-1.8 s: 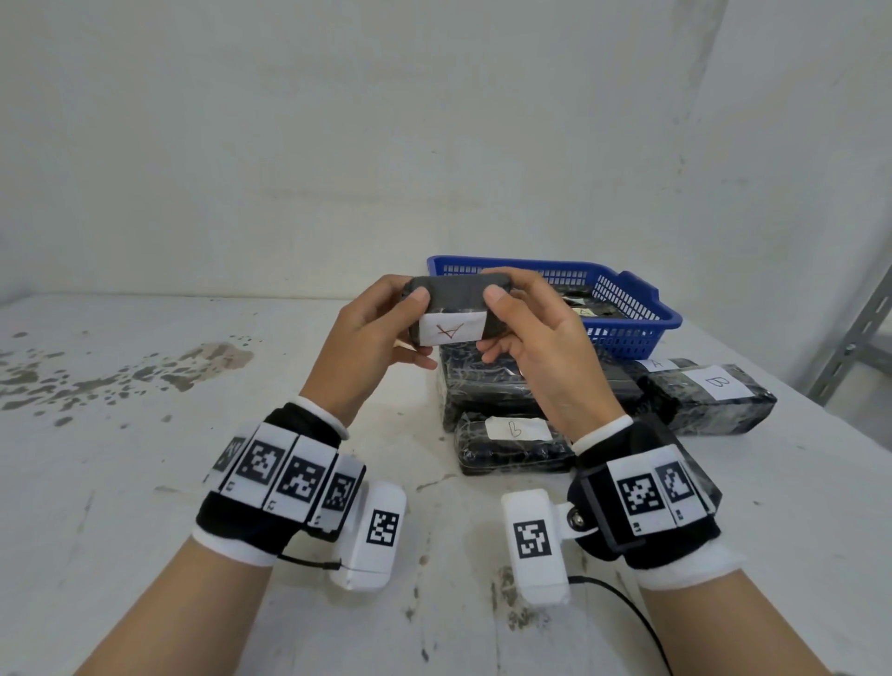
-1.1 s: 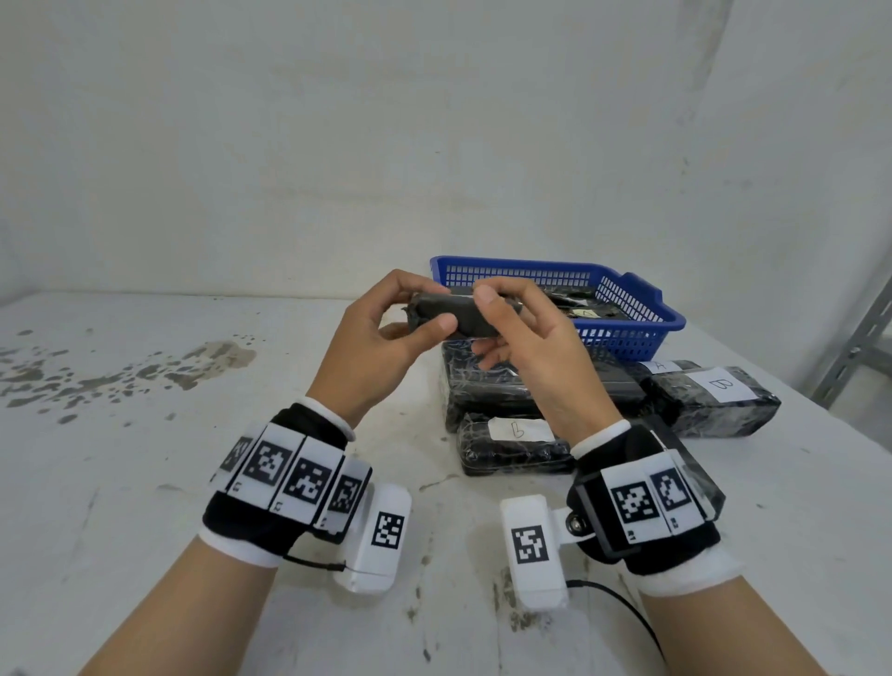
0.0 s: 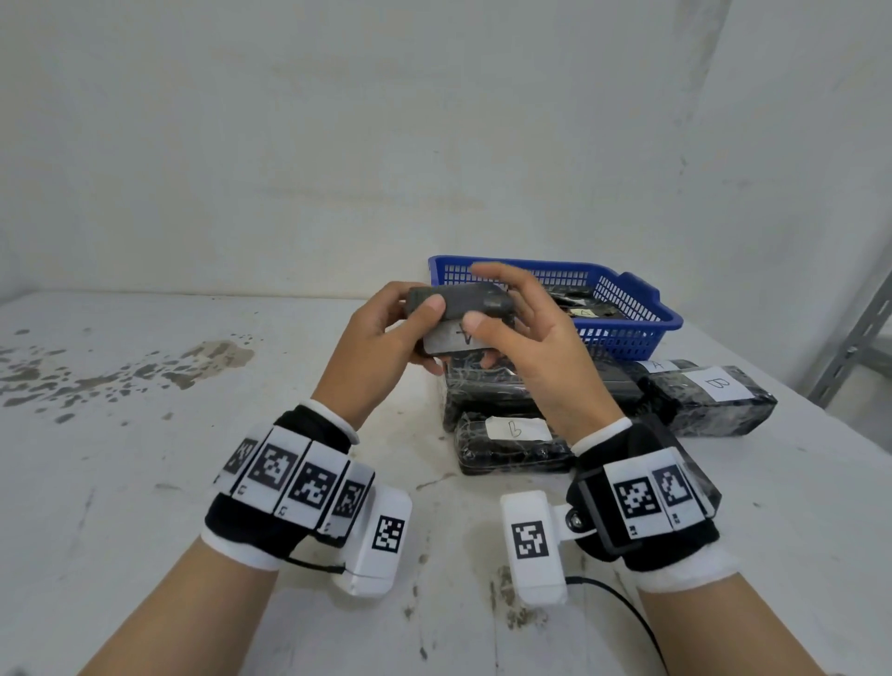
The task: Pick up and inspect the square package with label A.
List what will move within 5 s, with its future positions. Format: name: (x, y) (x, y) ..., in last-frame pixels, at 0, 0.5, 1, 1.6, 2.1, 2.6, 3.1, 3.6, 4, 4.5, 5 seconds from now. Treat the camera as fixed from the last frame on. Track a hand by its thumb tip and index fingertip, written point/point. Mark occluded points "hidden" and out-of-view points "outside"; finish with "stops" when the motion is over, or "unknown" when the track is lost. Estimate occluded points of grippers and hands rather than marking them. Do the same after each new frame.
left hand: (437, 298)/(443, 295) (423, 284)/(440, 289) (437, 295)/(442, 297) (424, 289)/(434, 289) (438, 302)/(429, 266) (427, 290)/(432, 293) (438, 298)/(437, 270) (439, 292)/(451, 277) (437, 289)/(452, 298) (440, 314)/(430, 303) (436, 306)/(422, 281)
right hand: (469, 313)/(470, 270) (485, 294)/(466, 280) (460, 322)/(468, 272) (487, 299)/(473, 276) (473, 308)/(481, 267) (481, 295)/(466, 291) (483, 300)/(472, 282) (467, 306)/(457, 290) (462, 314)/(453, 301) (468, 318)/(471, 267) (464, 322)/(472, 265)

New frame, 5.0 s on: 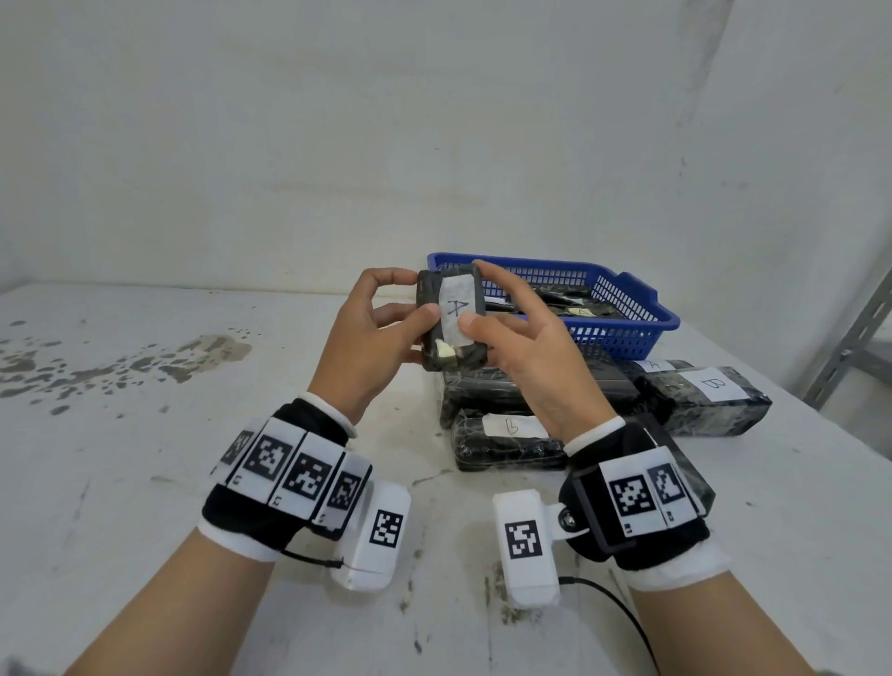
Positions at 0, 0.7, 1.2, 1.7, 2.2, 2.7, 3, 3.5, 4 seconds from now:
small black wrapped package labeled A: (452, 318) (472, 315) (458, 331) (462, 315) (454, 308) (462, 322) (462, 309) (459, 312) (452, 314)
left hand: (435, 302)/(422, 276) (453, 353)/(453, 274) (446, 304)/(443, 282) (446, 297)/(446, 266) (441, 289)/(445, 270) (438, 296)/(454, 288) (448, 279)/(448, 276) (448, 303)/(439, 264) (448, 301)/(445, 265)
right hand: (463, 319)/(471, 262) (481, 300)/(493, 273) (468, 318)/(471, 287) (475, 289)/(469, 261) (472, 293)/(464, 281) (477, 306)/(454, 293) (477, 304)/(458, 284) (457, 313)/(477, 259) (468, 306)/(478, 284)

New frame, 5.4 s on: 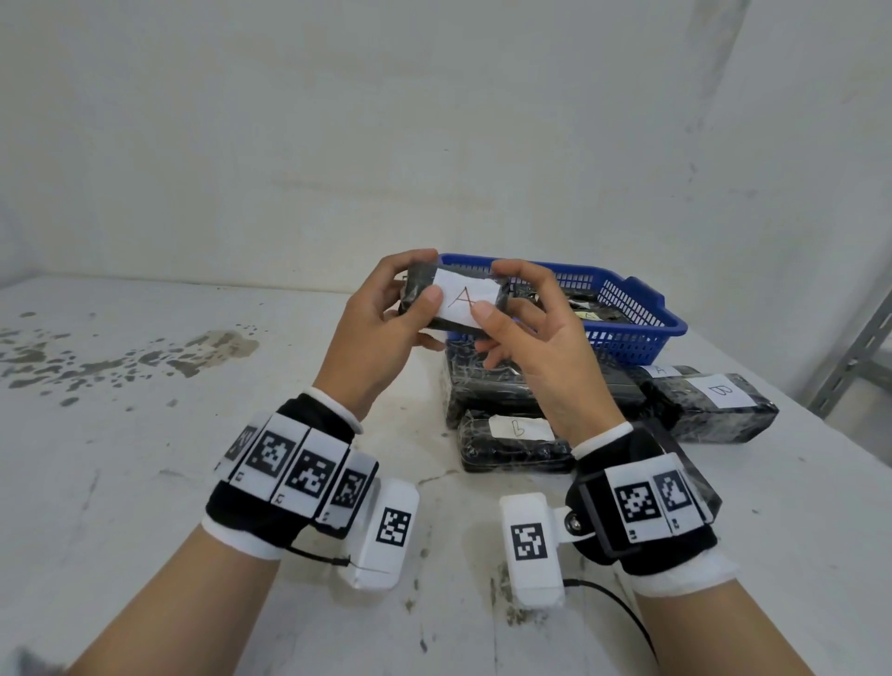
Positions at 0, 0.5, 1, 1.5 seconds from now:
small black wrapped package labeled A: (454, 301) (507, 280) (505, 252) (495, 280)
left hand: (435, 287)/(437, 254) (404, 262)/(403, 244) (427, 259)/(419, 246) (445, 263)/(445, 240)
right hand: (475, 309)/(489, 270) (529, 277)/(529, 257) (506, 232)/(519, 244) (499, 269)/(499, 264)

